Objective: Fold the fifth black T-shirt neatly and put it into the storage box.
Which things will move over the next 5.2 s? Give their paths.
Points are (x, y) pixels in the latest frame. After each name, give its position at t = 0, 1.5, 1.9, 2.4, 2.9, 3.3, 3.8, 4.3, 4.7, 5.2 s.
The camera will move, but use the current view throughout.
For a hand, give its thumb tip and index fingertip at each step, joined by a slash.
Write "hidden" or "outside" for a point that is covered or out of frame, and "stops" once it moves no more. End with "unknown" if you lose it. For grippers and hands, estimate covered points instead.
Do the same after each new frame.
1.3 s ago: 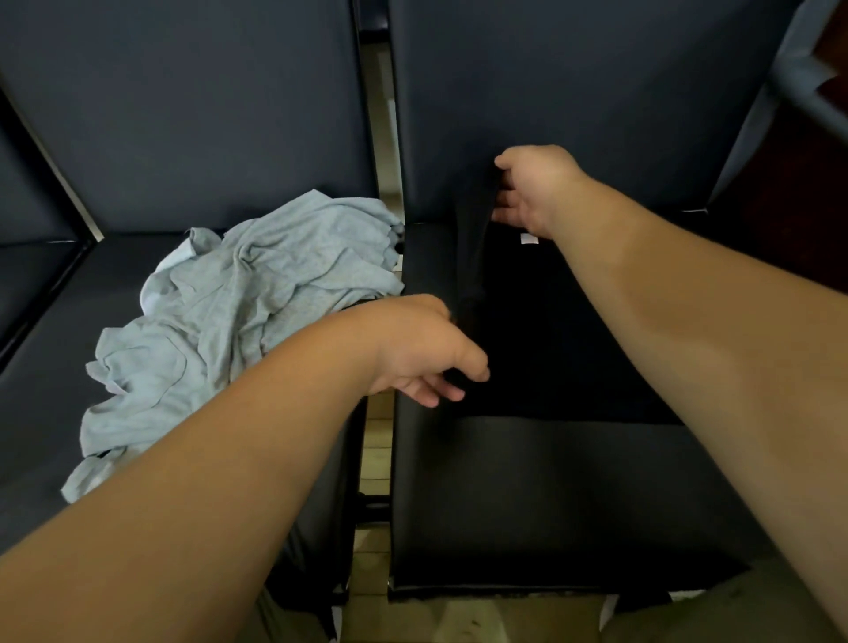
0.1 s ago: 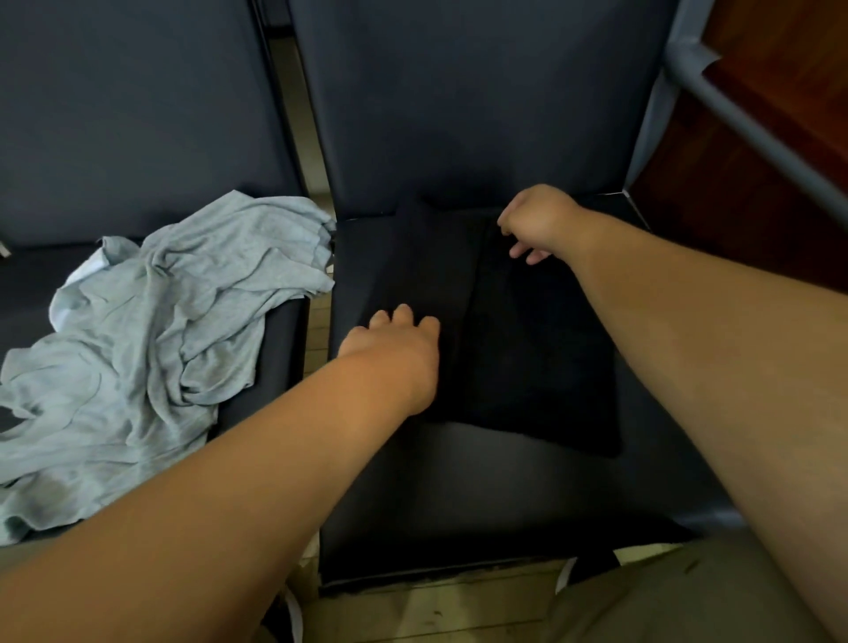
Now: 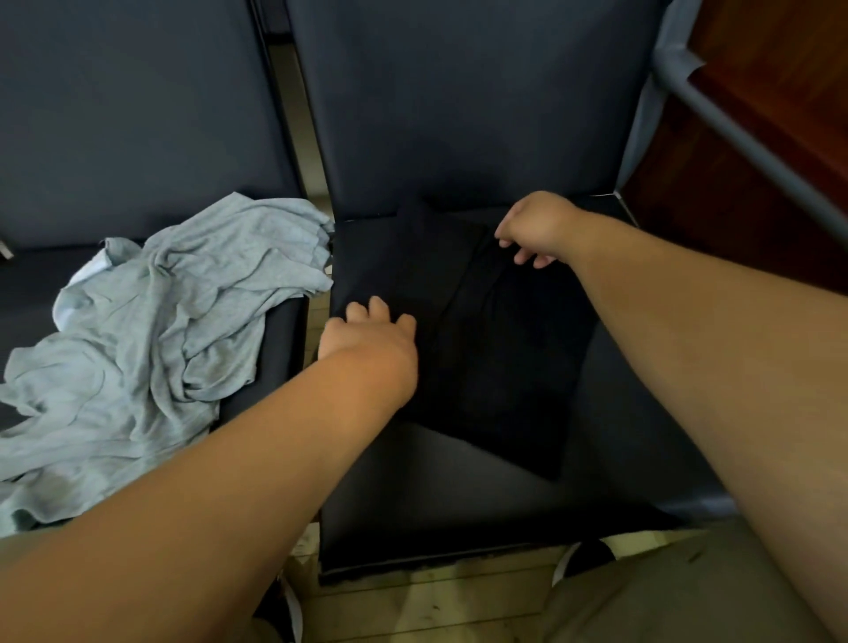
black T-shirt: (470, 338) (413, 301) (402, 307) (399, 309) (431, 364) (459, 395) (444, 341) (446, 338) (447, 333) (456, 298)
left hand: (381, 383)/(397, 316) (349, 279)/(333, 286) (318, 321)/(306, 323) (329, 343)/(317, 346) (416, 442)/(398, 434) (405, 378)/(399, 394) (369, 257)/(374, 287) (392, 313)/(391, 314) (407, 316)/(374, 326) (402, 271)/(398, 275)
right hand: (504, 231)/(502, 239) (476, 194)/(468, 185) (459, 209)/(448, 195) (449, 227)/(444, 238) (482, 409)/(491, 419) (534, 371)/(529, 398) (502, 307)/(493, 301) (486, 312)/(497, 318) (462, 316)/(488, 317) (502, 267)/(510, 268)

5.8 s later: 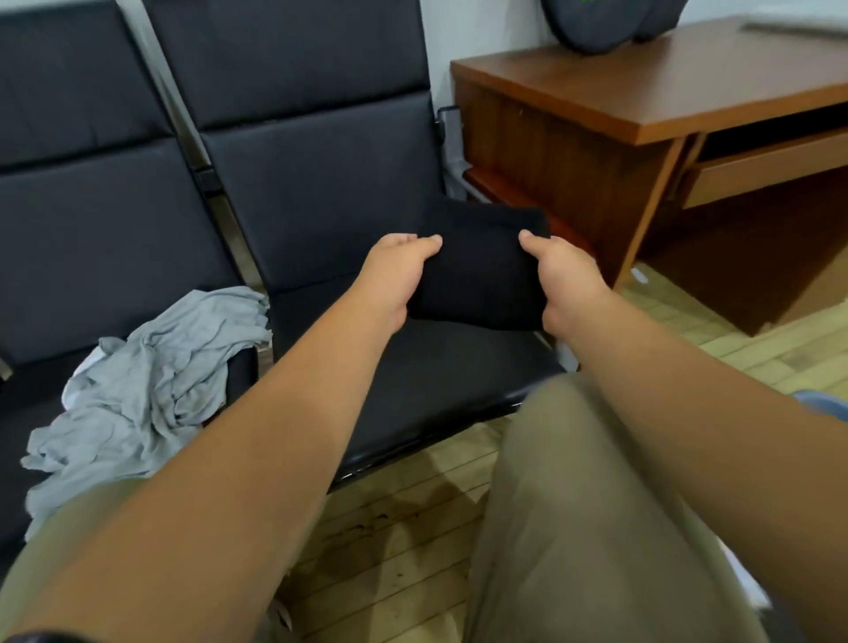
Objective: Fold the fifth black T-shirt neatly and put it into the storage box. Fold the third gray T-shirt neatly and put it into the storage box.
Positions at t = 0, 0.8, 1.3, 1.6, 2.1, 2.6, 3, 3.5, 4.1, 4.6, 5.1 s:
black T-shirt: (480, 265) (797, 363) (795, 466) (703, 550) (703, 550) (703, 550) hidden hidden hidden hidden hidden
gray sleeveless T-shirt: (166, 371) (166, 371) (166, 371) (166, 371) (166, 371) (166, 371) (166, 371) (166, 371) (188, 368) (197, 388) (219, 379)
left hand: (445, 239)/(431, 240) (807, 315)/(784, 301) (817, 412)/(796, 398) unknown
right hand: (515, 235)/(517, 239) outside outside unknown

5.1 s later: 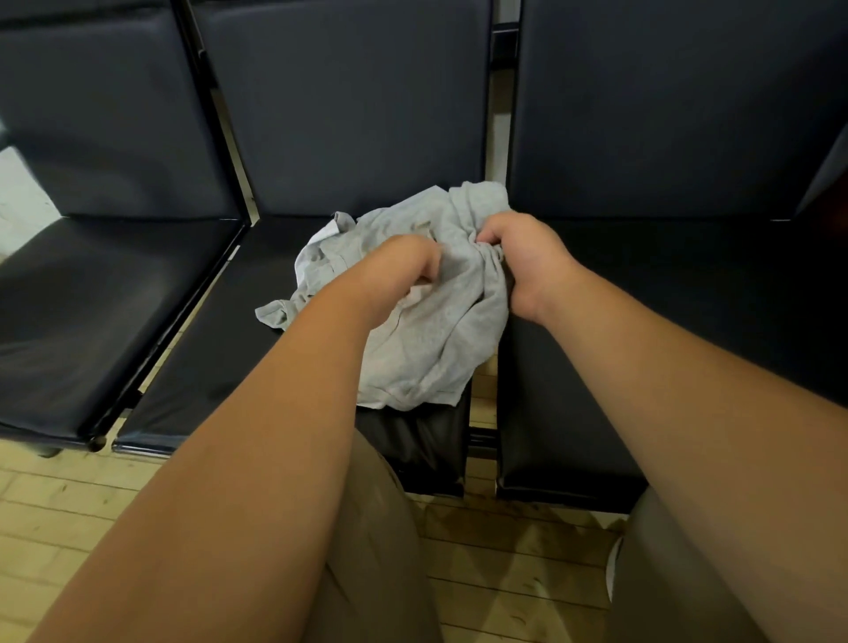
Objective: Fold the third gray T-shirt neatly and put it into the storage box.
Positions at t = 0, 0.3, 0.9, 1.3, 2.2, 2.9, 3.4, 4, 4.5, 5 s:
gray sleeveless T-shirt: (444, 305) (492, 286) (555, 282) (588, 307) (573, 324) (554, 325) (551, 310) (572, 342) (552, 342) (580, 323)
left hand: (445, 279)/(447, 265) (502, 216)/(508, 234) (512, 175)/(531, 193) (593, 254)/(603, 256) (588, 262)/(632, 211) (559, 234)/(562, 188) (491, 242)/(500, 196) (612, 284)/(612, 272) (542, 264)/(549, 260) (556, 254)/(543, 260)
right hand: (484, 255)/(473, 238) (548, 235)/(528, 184) (752, 187)/(697, 212) (722, 181)/(651, 199) (672, 219)/(652, 219) (609, 236)/(601, 255) (669, 222)/(707, 241) (621, 234)/(652, 260) (612, 320)/(638, 321) (786, 261)/(827, 285)

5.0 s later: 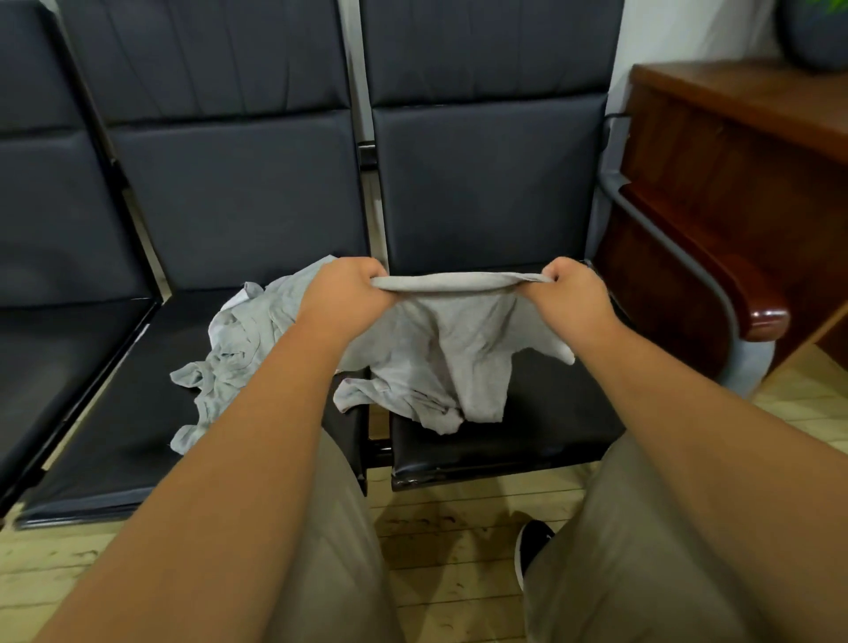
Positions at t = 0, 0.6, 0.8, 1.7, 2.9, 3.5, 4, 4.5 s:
gray sleeveless T-shirt: (448, 345) (498, 233) (520, 184) (539, 405) (509, 383) (506, 383) (511, 386) (514, 383)
left hand: (397, 289)/(389, 294) outside outside (388, 215)/(372, 224) (399, 273)/(398, 281) (423, 290)/(409, 279) (468, 318)/(455, 296) (468, 310)/(455, 289)
right hand: (524, 279)/(544, 290) (694, 66)/(686, 97) outside (679, 246)/(722, 233) (585, 256)/(594, 261) (565, 278)/(580, 261) (530, 306)/(548, 288) (534, 295)/(555, 279)

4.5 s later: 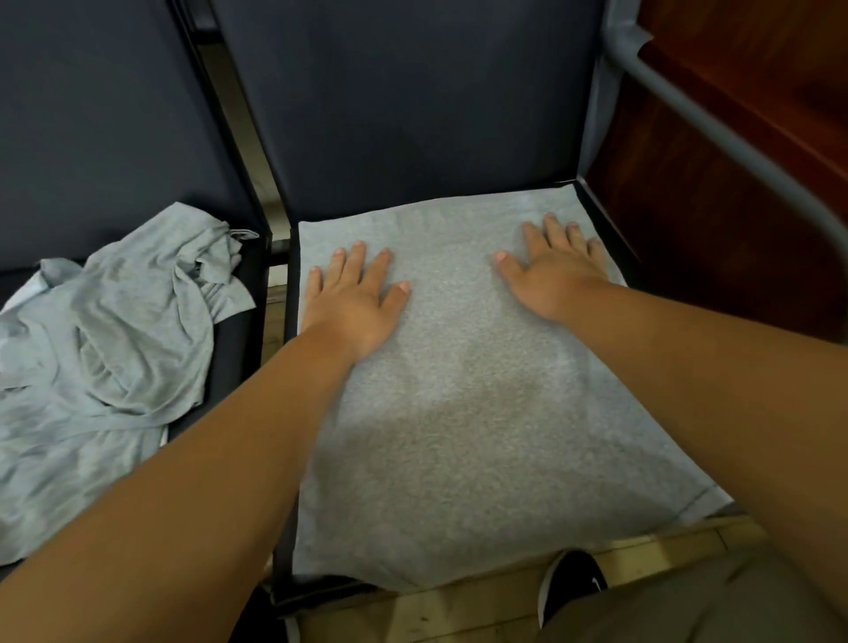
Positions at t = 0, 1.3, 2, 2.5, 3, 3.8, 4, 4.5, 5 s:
gray sleeveless T-shirt: (477, 391) (486, 436) (487, 391) (489, 441) (505, 473) (483, 315) (462, 293) (447, 300) (447, 300)
left hand: (401, 283)/(381, 247) (328, 594)/outside outside/(461, 567) outside outside (369, 210)/(372, 193) (373, 189)/(375, 177) (390, 232)/(387, 220) (545, 324)/(542, 319)
right hand: (503, 250)/(534, 219) (733, 566)/(746, 594) (589, 588)/(597, 527) outside/(641, 641) (704, 587)/outside (568, 161)/(579, 148) (526, 162)/(528, 147) (481, 200)/(480, 202) (572, 245)/(563, 242)

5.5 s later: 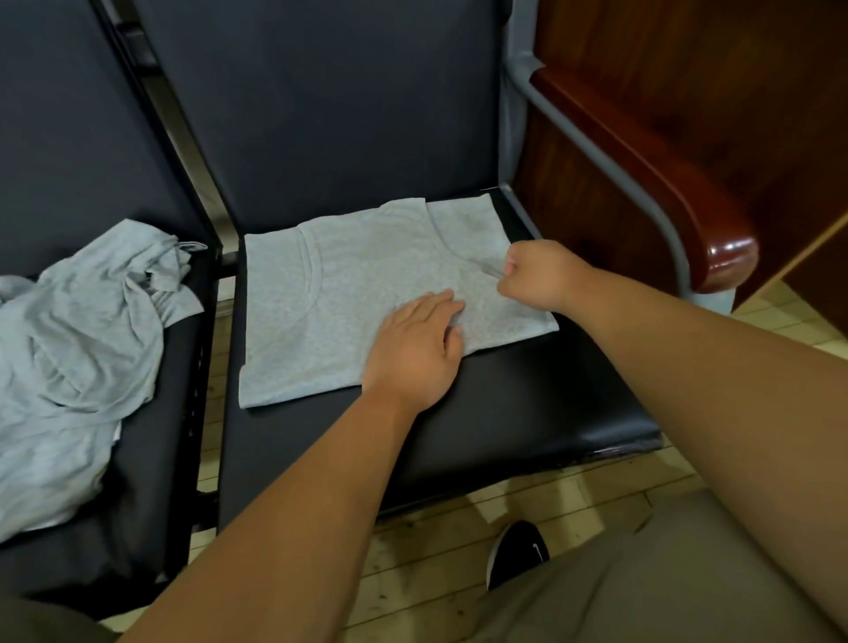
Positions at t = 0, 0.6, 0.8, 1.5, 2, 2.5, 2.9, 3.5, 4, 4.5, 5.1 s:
gray sleeveless T-shirt: (391, 294) (389, 295) (390, 296) (383, 299) (376, 290) (372, 290) (373, 293) (363, 288) (370, 288) (336, 313) (389, 301)
left hand: (452, 326)/(458, 299) (453, 326)/(457, 301) (455, 326)/(459, 302) (291, 301)/(285, 298) (256, 332)/(247, 373) (261, 353)/(256, 351) (242, 331)/(235, 344) (272, 361)/(242, 361) (260, 364)/(251, 370) (225, 365)/(226, 359) (343, 334)/(343, 350)
right hand: (507, 284)/(511, 280) (499, 282)/(518, 281) (506, 277)/(517, 279) (431, 259)/(430, 273) (299, 298)/(303, 306) (278, 322)/(265, 317) (264, 334)/(260, 322) (252, 261)/(265, 269) (263, 257)/(265, 245) (243, 196)/(245, 201) (342, 195)/(344, 200)

